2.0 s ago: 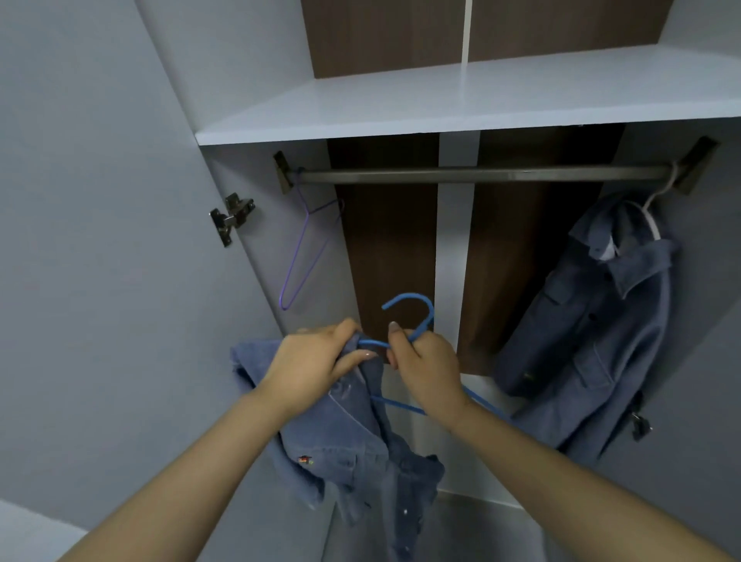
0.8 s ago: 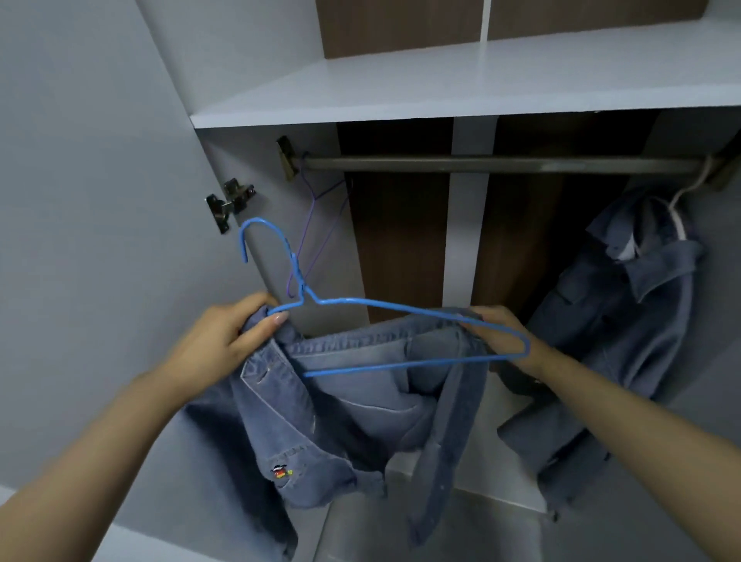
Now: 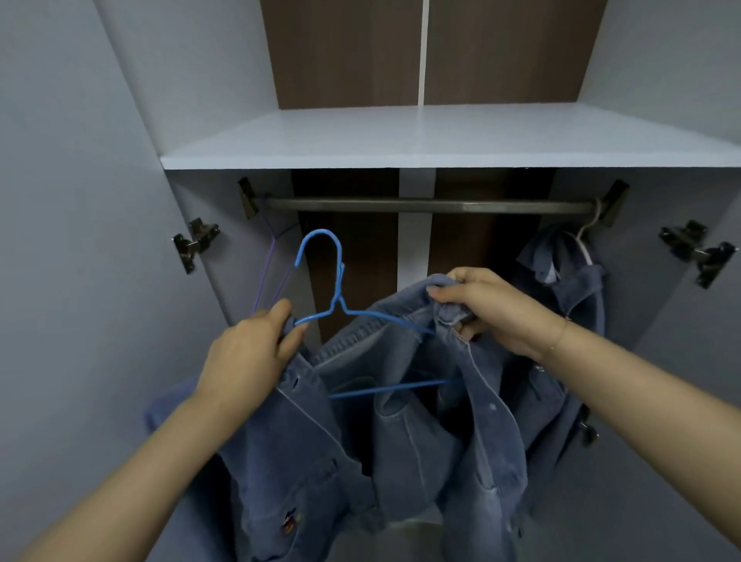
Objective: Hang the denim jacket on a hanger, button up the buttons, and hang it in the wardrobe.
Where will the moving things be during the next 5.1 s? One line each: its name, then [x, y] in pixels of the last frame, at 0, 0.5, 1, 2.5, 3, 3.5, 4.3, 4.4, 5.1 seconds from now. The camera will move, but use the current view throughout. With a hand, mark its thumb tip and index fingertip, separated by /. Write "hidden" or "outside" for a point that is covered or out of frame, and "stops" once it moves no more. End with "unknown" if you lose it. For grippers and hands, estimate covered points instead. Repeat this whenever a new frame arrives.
light blue denim jacket with Mickey Mouse patches: [370, 435] [370, 315] [430, 75] [423, 151] [421, 142] [426, 135] stops
blue wire hanger: [342, 330] [379, 141] outside [426, 74] [430, 73] [430, 52] [434, 62] stops
left hand: [307, 322]/[286, 328] [336, 120]/[336, 126] outside [409, 85]/[415, 60] [422, 81]/[417, 86] [415, 74]/[410, 81] [415, 76]/[418, 87] [418, 78]/[420, 82] [421, 76]/[424, 83]
right hand: [425, 290]/[440, 296] [422, 53]/[418, 73] outside [440, 73]/[430, 56] [444, 87]/[448, 90] [426, 72]/[436, 84] [431, 87]/[432, 95] [430, 88]/[431, 95] [423, 72]/[442, 87]

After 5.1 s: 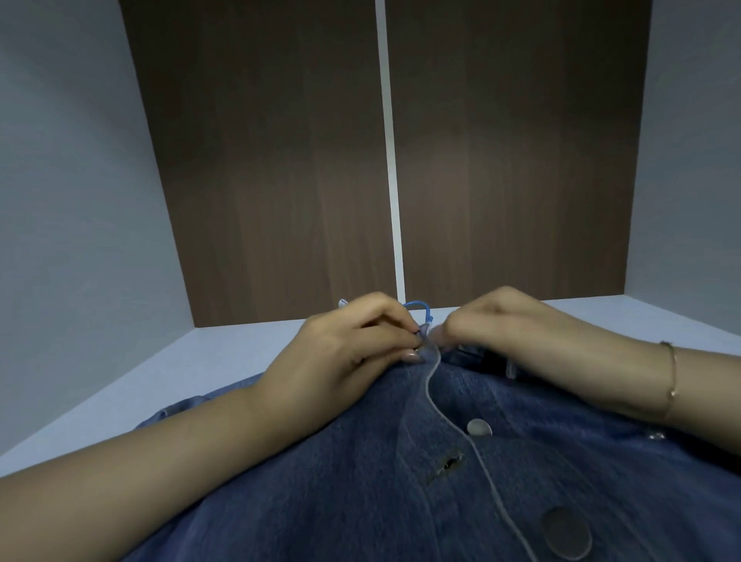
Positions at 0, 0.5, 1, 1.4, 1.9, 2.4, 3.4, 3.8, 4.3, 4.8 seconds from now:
light blue denim jacket with Mickey Mouse patches: [428, 475] [432, 476] [432, 482] [436, 504] [439, 517] outside outside outside outside outside
left hand: [409, 341]/[416, 343] [408, 334]/[416, 334] [433, 335]/[413, 342] [425, 368]/[417, 360] [421, 355]/[407, 349] [470, 454]/[447, 472] [435, 411]/[443, 433] [435, 425]/[445, 450] [439, 425]/[450, 448] [431, 404]/[447, 445]
right hand: [412, 334]/[458, 361] [434, 337]/[446, 361] [431, 331]/[424, 347] [415, 338]/[420, 366] [419, 338]/[430, 356] outside/[516, 508] [451, 446]/[486, 445] [484, 431]/[497, 435] [483, 435]/[499, 450] [459, 406]/[514, 420]

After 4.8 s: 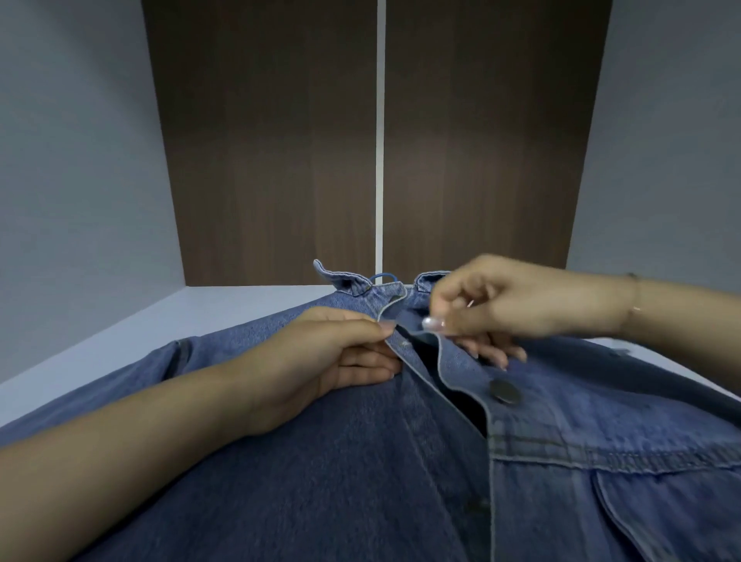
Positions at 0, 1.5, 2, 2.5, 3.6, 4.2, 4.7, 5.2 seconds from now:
light blue denim jacket with Mickey Mouse patches: [417, 452] [420, 461] [419, 467] [416, 486] outside outside outside outside
left hand: [400, 327]/[409, 346] [423, 366]/[431, 363] [423, 353]/[412, 376] [424, 359]/[412, 390] [471, 530]/[487, 501] [601, 548]/[526, 534] [505, 500]/[472, 506] [458, 484]/[478, 495]
right hand: [419, 328]/[455, 338] [436, 369]/[429, 394] [430, 368]/[437, 393] [417, 390]/[432, 391] [473, 473]/[481, 454] [562, 510]/[591, 483] [567, 520]/[613, 531] [516, 527]/[537, 546]

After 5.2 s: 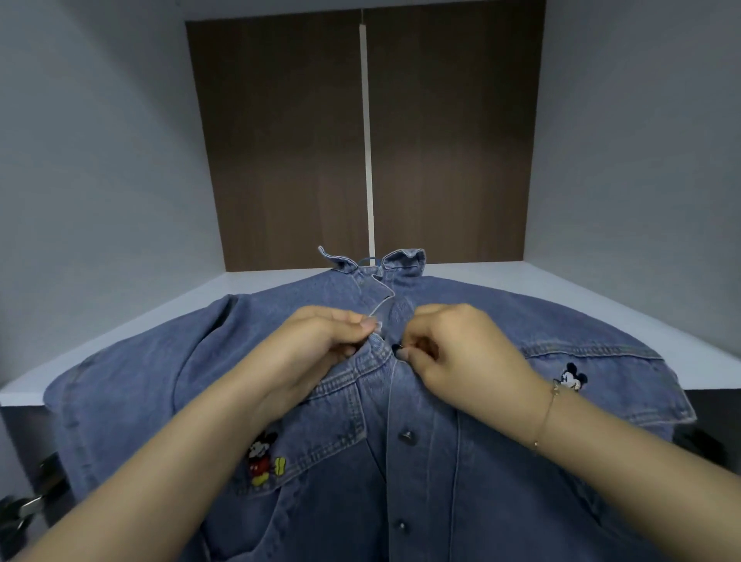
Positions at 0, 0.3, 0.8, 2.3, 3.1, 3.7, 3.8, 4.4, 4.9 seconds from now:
light blue denim jacket with Mickey Mouse patches: [388, 400] [387, 400] [387, 404] [391, 407] [391, 423] [413, 432] [412, 435] [415, 456] [412, 448]
left hand: [373, 331]/[384, 336] [389, 333]/[393, 344] [390, 332]/[392, 339] [394, 328]/[378, 358] [374, 465]/[369, 467] [418, 453]/[389, 440] [403, 487]/[392, 479] [437, 503]/[444, 505] [425, 510]/[434, 510]
right hand: [397, 345]/[408, 355] [399, 346]/[408, 357] [402, 349]/[407, 360] [396, 347]/[413, 358] [419, 449]/[439, 472] [477, 452]/[507, 477] [476, 460]/[505, 484] [458, 500]/[457, 516] [450, 501]/[438, 491]

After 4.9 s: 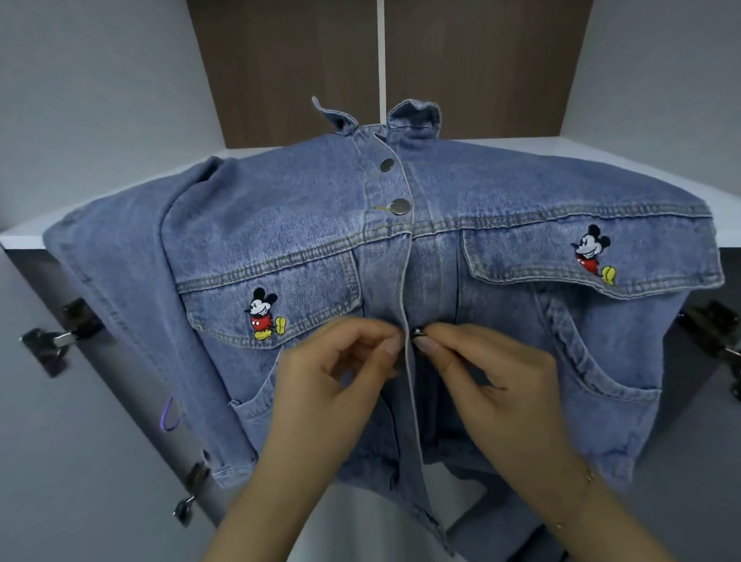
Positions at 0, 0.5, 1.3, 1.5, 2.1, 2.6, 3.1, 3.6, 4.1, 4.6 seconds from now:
light blue denim jacket with Mickey Mouse patches: [394, 290] [388, 281] [385, 283] [386, 280] [387, 282] [388, 287] [393, 299] [395, 303] [392, 302] [398, 313]
left hand: [400, 341]/[408, 341] [416, 326]/[396, 322] [405, 323]/[394, 325] [405, 320]/[401, 324] [398, 320]/[397, 330] [395, 313]/[398, 341] [456, 447]/[401, 409] [357, 434]/[353, 439] [338, 430]/[348, 436] [382, 453]/[391, 459]
right hand: [428, 338]/[417, 330] [418, 311]/[398, 341] [414, 317]/[427, 360] [416, 315]/[416, 349] [417, 318]/[418, 351] [419, 325]/[422, 339] [452, 399]/[418, 365] [425, 431]/[425, 412] [408, 386]/[408, 393] [419, 460]/[416, 458]

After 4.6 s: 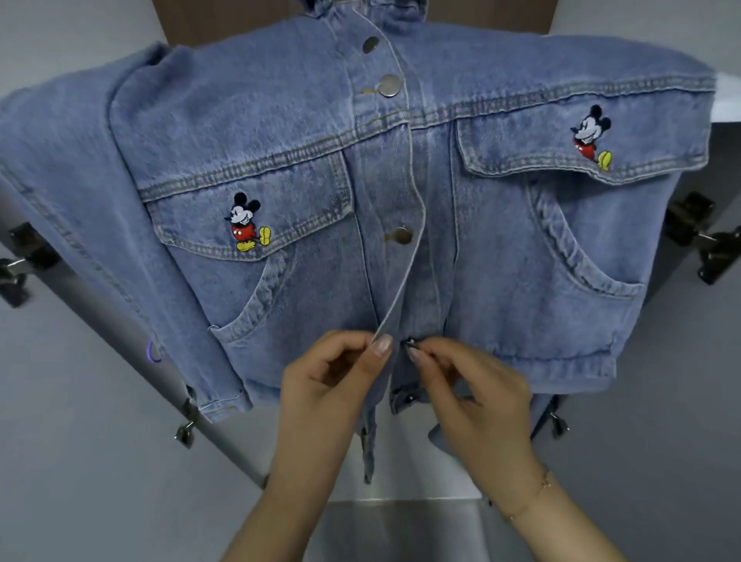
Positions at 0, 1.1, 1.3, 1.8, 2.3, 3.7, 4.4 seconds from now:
light blue denim jacket with Mickey Mouse patches: [394, 203] [393, 199] [393, 200] [397, 203] [387, 192] [374, 146] [237, 550]
blue wire hanger: hidden hidden hidden hidden hidden outside [324, 369]
left hand: [385, 340]/[392, 348] [387, 334]/[394, 333] [395, 326]/[392, 327] [405, 323]/[399, 330] [372, 219]/[372, 257] outside [191, 323]/[212, 329]
right hand: [419, 348]/[415, 349] [411, 338]/[402, 334] [411, 341]/[393, 342] [418, 327]/[408, 347] [421, 284]/[435, 250] outside [254, 285]/[264, 273]

